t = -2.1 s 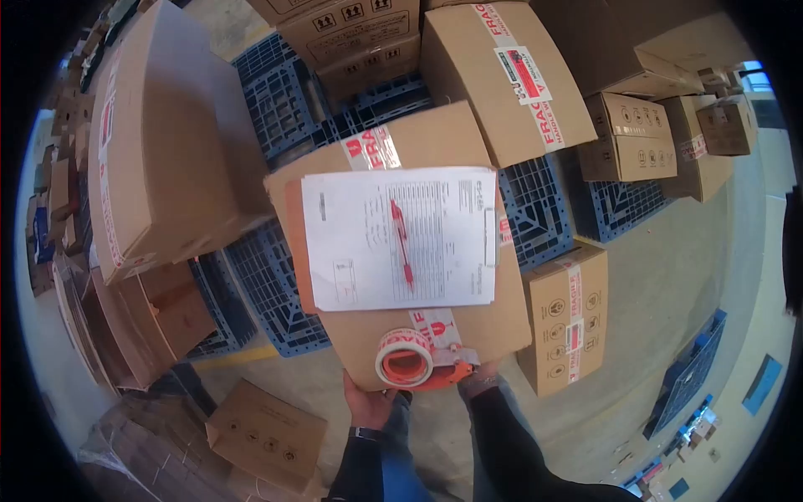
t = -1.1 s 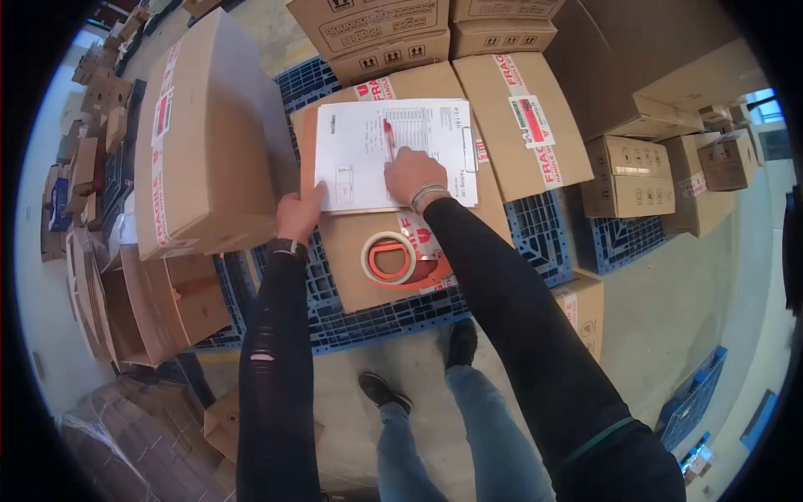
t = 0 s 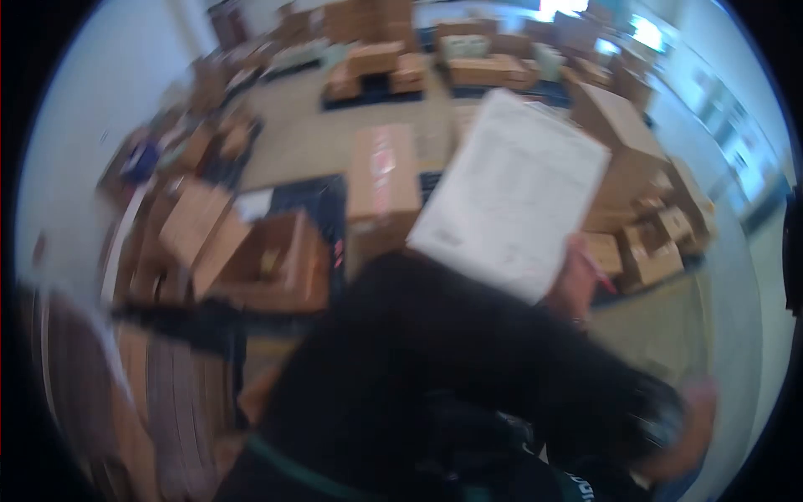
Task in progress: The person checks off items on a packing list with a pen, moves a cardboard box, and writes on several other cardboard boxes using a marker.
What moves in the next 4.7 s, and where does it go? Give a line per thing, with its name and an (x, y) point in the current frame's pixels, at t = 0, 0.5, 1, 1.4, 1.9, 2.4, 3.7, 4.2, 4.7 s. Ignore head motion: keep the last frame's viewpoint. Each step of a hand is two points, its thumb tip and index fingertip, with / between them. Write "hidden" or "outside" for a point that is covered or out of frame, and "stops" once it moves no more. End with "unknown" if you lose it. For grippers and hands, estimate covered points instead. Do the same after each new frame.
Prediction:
clipboard with packing list: (508, 195) (507, 233) (490, 237) (452, 301) (463, 317) (464, 315) (448, 310) (440, 311) (437, 304)
red pen: (597, 272) (595, 317) (594, 317) (581, 347) (640, 380) (601, 368) (607, 387) (584, 378) (584, 376)
left hand: (651, 427)/(654, 405) (615, 479)/(626, 464) (558, 486)/(576, 474) (367, 330)/(397, 286) (403, 349)/(426, 320) (383, 365)/(407, 323) (368, 354)/(396, 321) (359, 353)/(389, 317) (346, 351)/(383, 320)
right hand: (563, 240)/(555, 231) (581, 289)/(572, 270) (579, 296)/(568, 277) (556, 342)/(540, 322) (658, 352)/(642, 317) (612, 339)/(607, 352) (625, 369)/(601, 367) (573, 354)/(579, 368) (572, 346)/(579, 367)

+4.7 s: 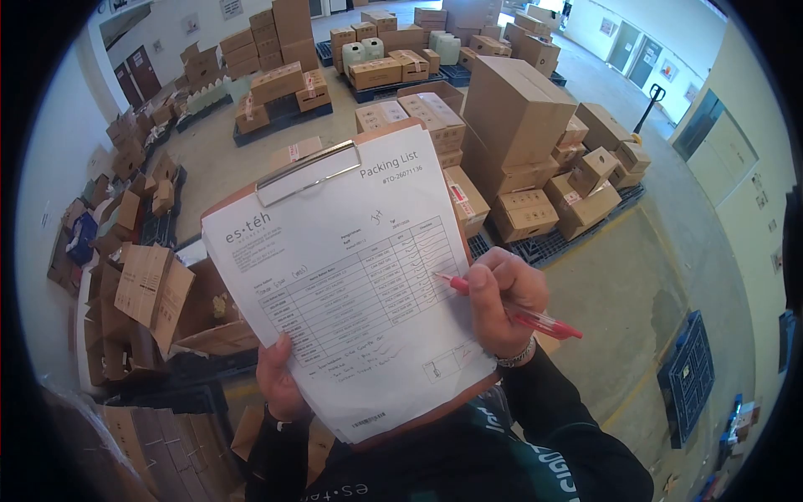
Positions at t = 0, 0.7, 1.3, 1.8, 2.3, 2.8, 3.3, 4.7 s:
clipboard with packing list: (354, 282) (346, 277) (347, 278) (348, 280) (346, 281) (346, 282) (346, 282) (280, 323)
red pen: (514, 310) (493, 387) (506, 319) (498, 309) (505, 315) (510, 316) (518, 314) (483, 322)
left hand: (273, 337)/(301, 304) (272, 329)/(303, 298) (269, 322)/(299, 292) (270, 323)/(299, 292) (272, 332)/(299, 297) (269, 335)/(295, 296) (272, 336)/(296, 298) (229, 330)/(244, 309)
right hand: (466, 273)/(486, 293) (484, 471)/(497, 431) (468, 303)/(454, 284) (446, 267)/(467, 290) (447, 275)/(472, 296) (455, 276)/(478, 300) (471, 269)/(485, 296) (461, 299)/(454, 290)

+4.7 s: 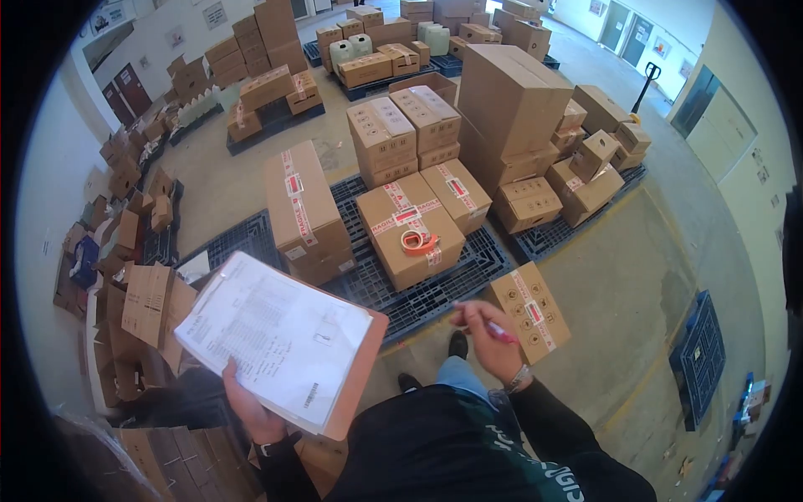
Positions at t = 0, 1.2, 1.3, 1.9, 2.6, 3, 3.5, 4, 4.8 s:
clipboard with packing list: (284, 341) (410, 209) (405, 206) stops
red pen: (492, 328) hidden hidden (407, 219) (398, 214) stops
left hand: (230, 360)/(244, 335) (365, 318)/(368, 322) (374, 316)/(375, 322) (398, 342)/(393, 349) (382, 375)/(379, 377) (364, 431)/(363, 432) (460, 337)/(450, 340) (502, 279)/(495, 282) (494, 280)/(496, 284)
right hand: (468, 312)/(459, 301) (431, 195)/(426, 200) (419, 200)/(416, 205) (416, 202)/(418, 202) (496, 299)/(501, 297) (538, 363)/(545, 362) (558, 376)/(560, 379) (565, 332)/(571, 338) (570, 326)/(565, 335)

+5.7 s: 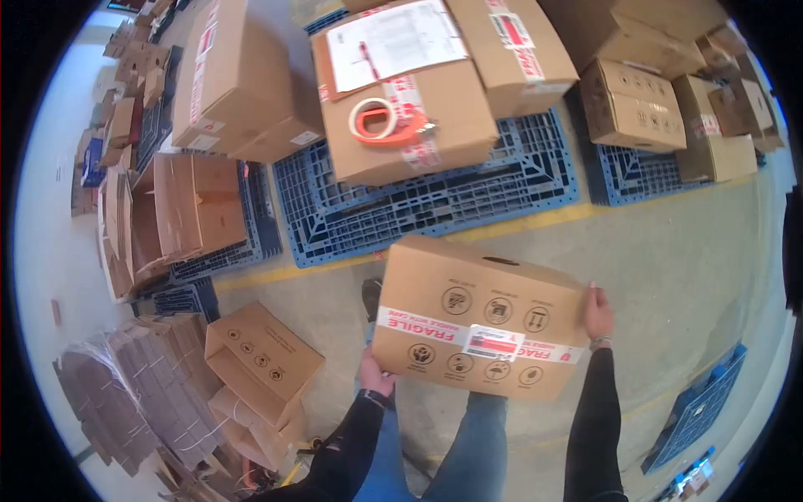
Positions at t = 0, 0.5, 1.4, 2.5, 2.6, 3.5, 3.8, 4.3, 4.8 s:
cardboard box with round handling symbols: (481, 321) (310, 260) (294, 218) stops
left hand: (371, 344)/(382, 339) (224, 243)/(233, 244) (271, 299)/(291, 291) (205, 469)/(208, 457) (217, 488)/(219, 476) outside outside outside (228, 491)/(228, 471)
right hand: (594, 285)/(592, 288) (420, 286)/(420, 291) (347, 278)/(357, 276) outside outside unknown

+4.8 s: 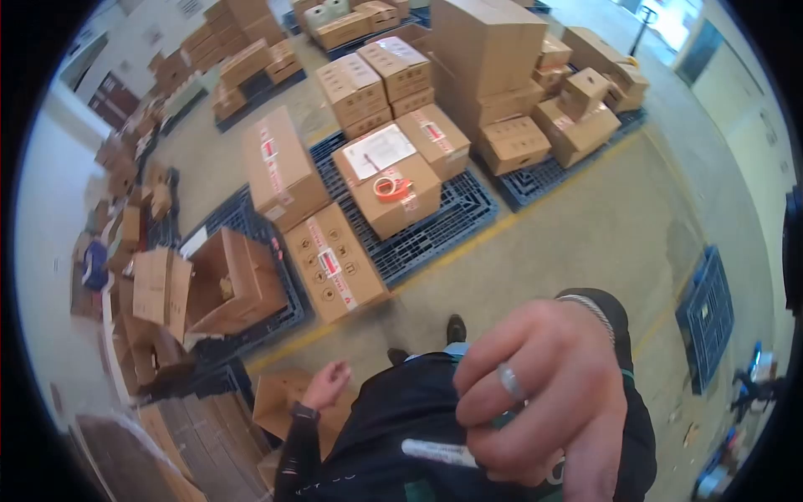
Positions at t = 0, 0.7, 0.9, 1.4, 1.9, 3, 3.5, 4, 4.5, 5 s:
white marker: (449, 454) (458, 207) (425, 254) (372, 301) (426, 264) (382, 251) (382, 253) (388, 258) (322, 164) (307, 165)
black marker cap: hidden (436, 260) (390, 272) (346, 303) hidden hidden hidden hidden hidden (247, 199)
left hand: (350, 374)/(345, 367) (293, 387)/(295, 384) (311, 376)/(310, 366) (359, 322)/(352, 296) (301, 259)/(292, 265) (284, 166)/(279, 166) (288, 166)/(282, 165) (292, 170)/(291, 171) (298, 168)/(294, 172) (255, 190)/(250, 202)
right hand: (491, 443)/outside (449, 259)/(449, 247) (393, 270)/(398, 254) (353, 296)/(352, 299) (411, 259)/(408, 260) (375, 250)/(371, 251) (375, 253)/(372, 256) (381, 259)/(379, 259) (317, 159)/(323, 155) (306, 161)/(309, 160)

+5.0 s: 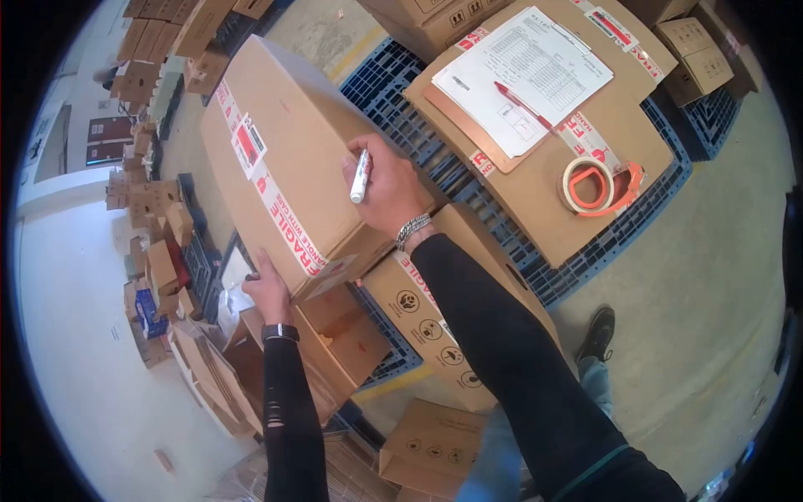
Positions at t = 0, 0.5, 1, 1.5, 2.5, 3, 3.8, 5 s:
white marker: (360, 176) (350, 182) (404, 163) (413, 151) (410, 148) (460, 188) (433, 168) (444, 179)
black marker cap: (252, 277) (260, 295) (238, 238) (282, 175) stops
left hand: (259, 252)/(264, 275) (263, 271)/(267, 295) (263, 212)/(241, 229) (302, 156)/(262, 162) stops
right hand: (349, 163)/(357, 153) (336, 170)/(341, 160) (381, 143)/(371, 142) (396, 150)/(386, 157) (392, 155)/(389, 159) (444, 180)/(437, 181) (428, 165)/(420, 166) (438, 173)/(434, 178)

